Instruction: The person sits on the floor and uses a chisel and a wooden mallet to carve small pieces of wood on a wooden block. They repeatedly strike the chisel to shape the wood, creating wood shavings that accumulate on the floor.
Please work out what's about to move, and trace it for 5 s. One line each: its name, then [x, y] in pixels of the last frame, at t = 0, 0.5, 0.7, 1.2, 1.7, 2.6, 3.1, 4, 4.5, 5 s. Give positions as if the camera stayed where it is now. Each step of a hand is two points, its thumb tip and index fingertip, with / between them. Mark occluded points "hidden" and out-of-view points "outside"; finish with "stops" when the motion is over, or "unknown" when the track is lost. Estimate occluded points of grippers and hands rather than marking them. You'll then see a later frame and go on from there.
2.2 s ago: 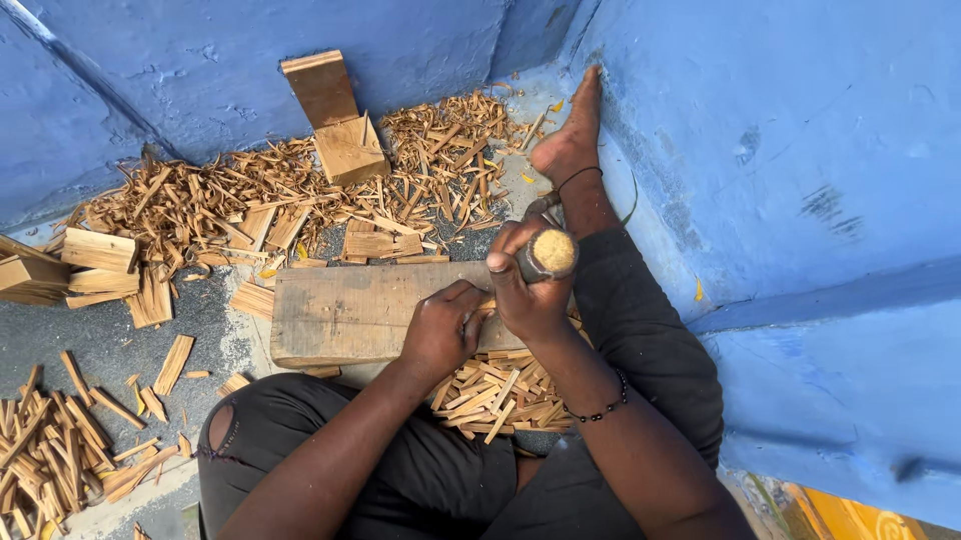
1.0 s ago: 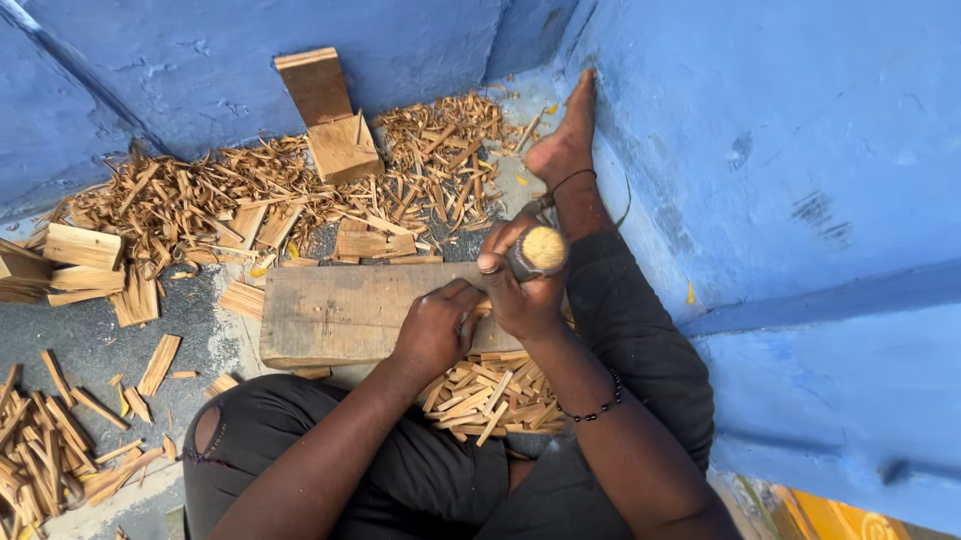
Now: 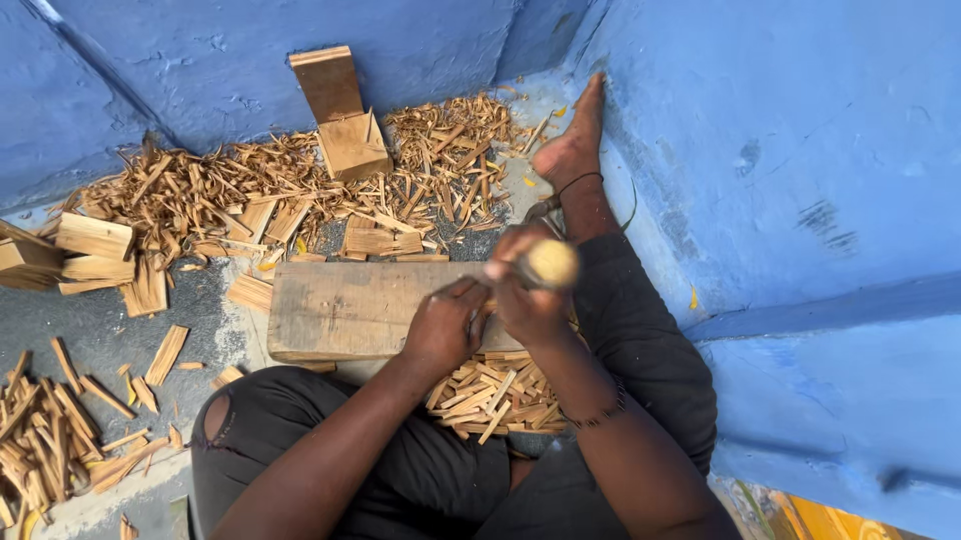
chisel with dark wrapped wooden handle: [535, 272] [538, 263] [554, 275] [530, 265] [516, 263] [540, 256] [527, 257] [564, 271] [547, 271] [543, 260]
right hand: [494, 268]/[514, 265] [492, 248]/[514, 249] [503, 267]/[523, 263] [488, 262]/[513, 257] [478, 249]/[499, 252] [501, 245]/[517, 247] [483, 249]/[499, 253] [517, 269]/[532, 260] [492, 268]/[513, 262] [495, 253]/[519, 250]

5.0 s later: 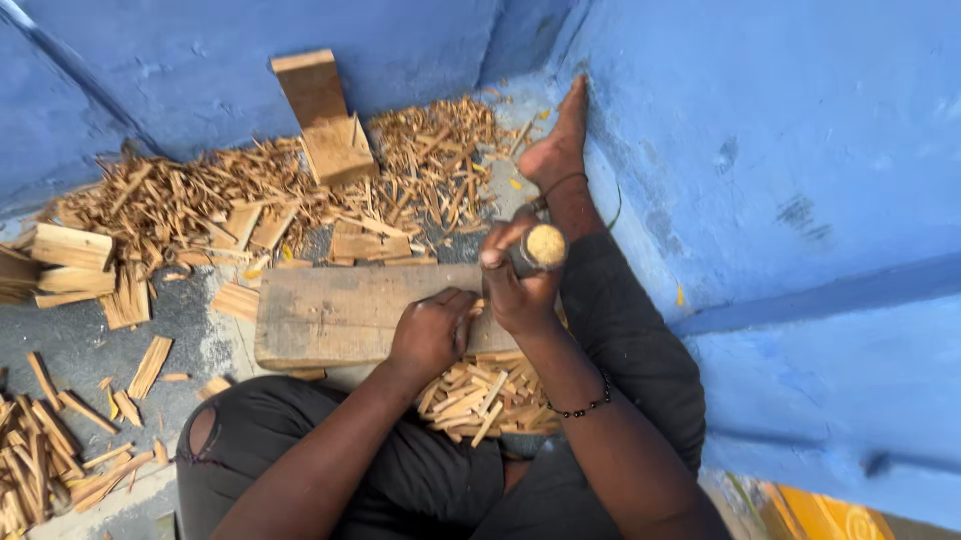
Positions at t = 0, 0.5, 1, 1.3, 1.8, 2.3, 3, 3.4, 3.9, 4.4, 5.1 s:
chisel with dark wrapped wooden handle: [529, 258] [497, 264] [519, 249] [523, 243] [516, 237] [520, 238] [522, 254] [509, 259] [528, 249] [533, 257] [523, 238]
right hand: [481, 252]/[504, 248] [459, 250]/[478, 258] [489, 236]/[505, 237] [483, 234]/[500, 236] [475, 233]/[491, 238] [479, 233]/[491, 239] [475, 236]/[497, 238] [461, 243]/[484, 249] [484, 232]/[505, 236] [487, 245]/[508, 251] [481, 225]/[499, 229]

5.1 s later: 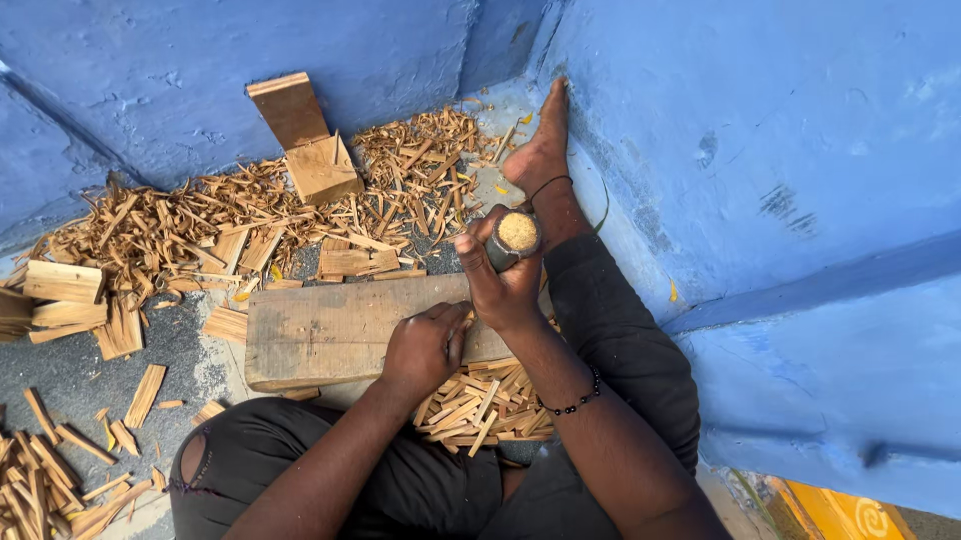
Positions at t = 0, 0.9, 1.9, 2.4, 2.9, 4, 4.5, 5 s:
chisel with dark wrapped wooden handle: [503, 251] [502, 275] [518, 293] [510, 272] [520, 280] [490, 280] [502, 270] [504, 260]
right hand: [461, 240]/[479, 243] [459, 265]/[479, 273] [465, 281]/[488, 284] [473, 263]/[491, 266] [479, 266]/[497, 266] [450, 264]/[468, 272] [468, 264]/[482, 262] [466, 252]/[483, 252]

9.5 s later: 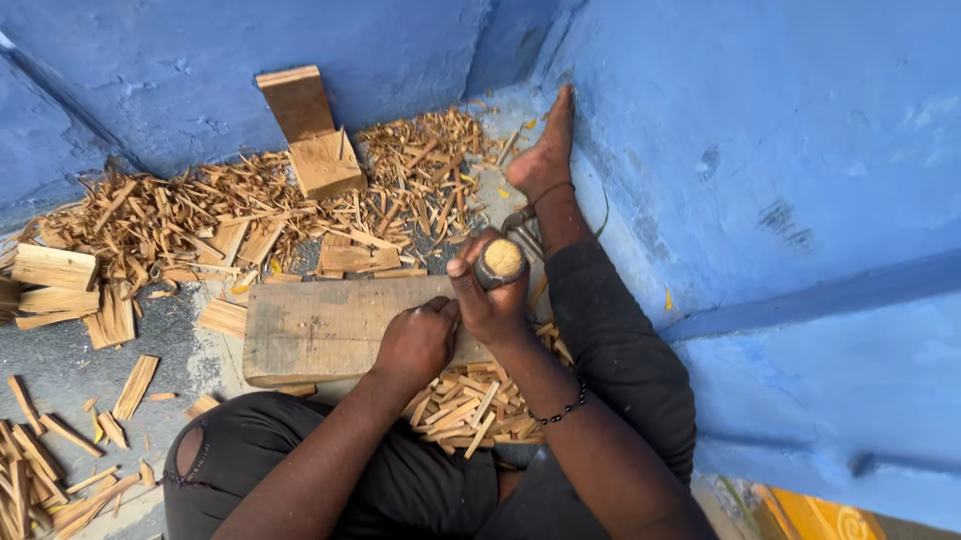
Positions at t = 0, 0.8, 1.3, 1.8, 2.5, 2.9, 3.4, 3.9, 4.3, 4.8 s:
chisel with dark wrapped wooden handle: [493, 270] [520, 274] [534, 271] [551, 290] [564, 299] [546, 303] [547, 294] [554, 284] [551, 282] [545, 283]
small narrow wood stick: [455, 315] [440, 310] [497, 381] [380, 296] [24, 382] stops
flat reddish striped wood piece: [222, 316] [222, 316] [222, 316] [222, 316] [222, 316] [241, 298] [221, 289] [237, 280] [259, 287] [281, 311]
left hand: [449, 327]/[454, 315] [439, 303]/[442, 297] [496, 370]/[497, 371] [388, 282]/[393, 272] [157, 292]/[88, 311] [254, 299]/[221, 289] [239, 288]/[233, 281] [220, 279]/[219, 277] [240, 280]/[249, 273] [314, 331]/[291, 279]
right hand: [452, 262]/[471, 269] [500, 257]/[512, 257] [532, 242]/[538, 250] [542, 261]/[549, 270] [550, 272]/[564, 275] [523, 281]/[530, 284] [535, 270]/[537, 275] [540, 258]/[541, 265] [535, 259]/[534, 268] [524, 264]/[525, 272]

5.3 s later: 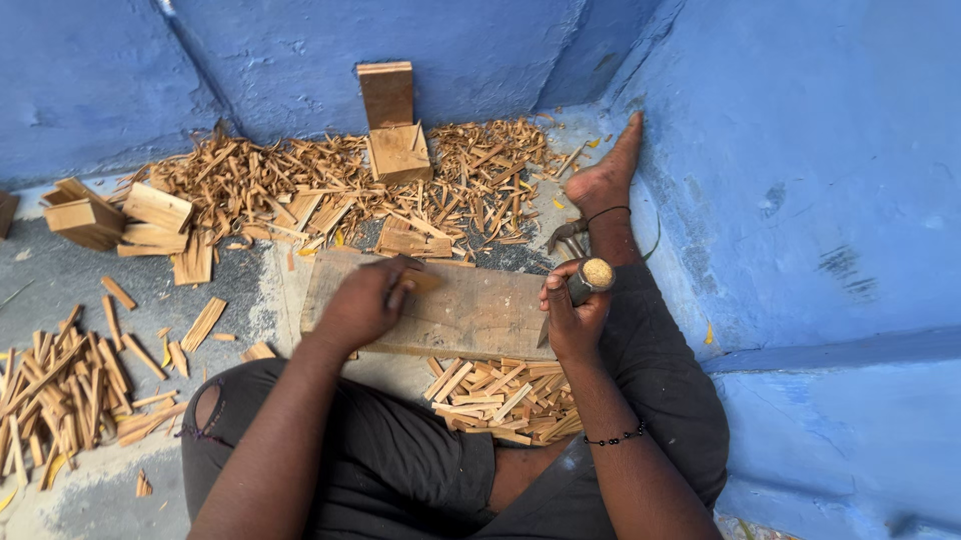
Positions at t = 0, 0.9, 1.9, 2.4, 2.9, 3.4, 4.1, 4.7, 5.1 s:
chisel with dark wrapped wooden handle: [575, 293] [551, 264] [558, 253] [553, 278] [527, 285] [573, 274] [549, 257] [549, 272] [520, 286]
flat reddish striped wood piece: [419, 280] [493, 320] [493, 322] [492, 318] [488, 322] [494, 320] [495, 323] hidden hidden
left hand: [407, 289]/[415, 267] [486, 329]/[498, 311] [485, 333]/[501, 316] [481, 324]/[492, 311] [482, 328]/[491, 318] [483, 331]/[495, 316] [486, 332]/[496, 316] [486, 321]/[492, 312] [482, 328]/[483, 322]
right hand: [554, 276]/[557, 280] [519, 250]/[532, 250] [524, 241]/[528, 250] [511, 267]/[526, 268] [500, 271]/[513, 267] [542, 263]/[549, 263] [516, 248]/[522, 257] [507, 265]/[525, 263] [488, 274]/[504, 277]

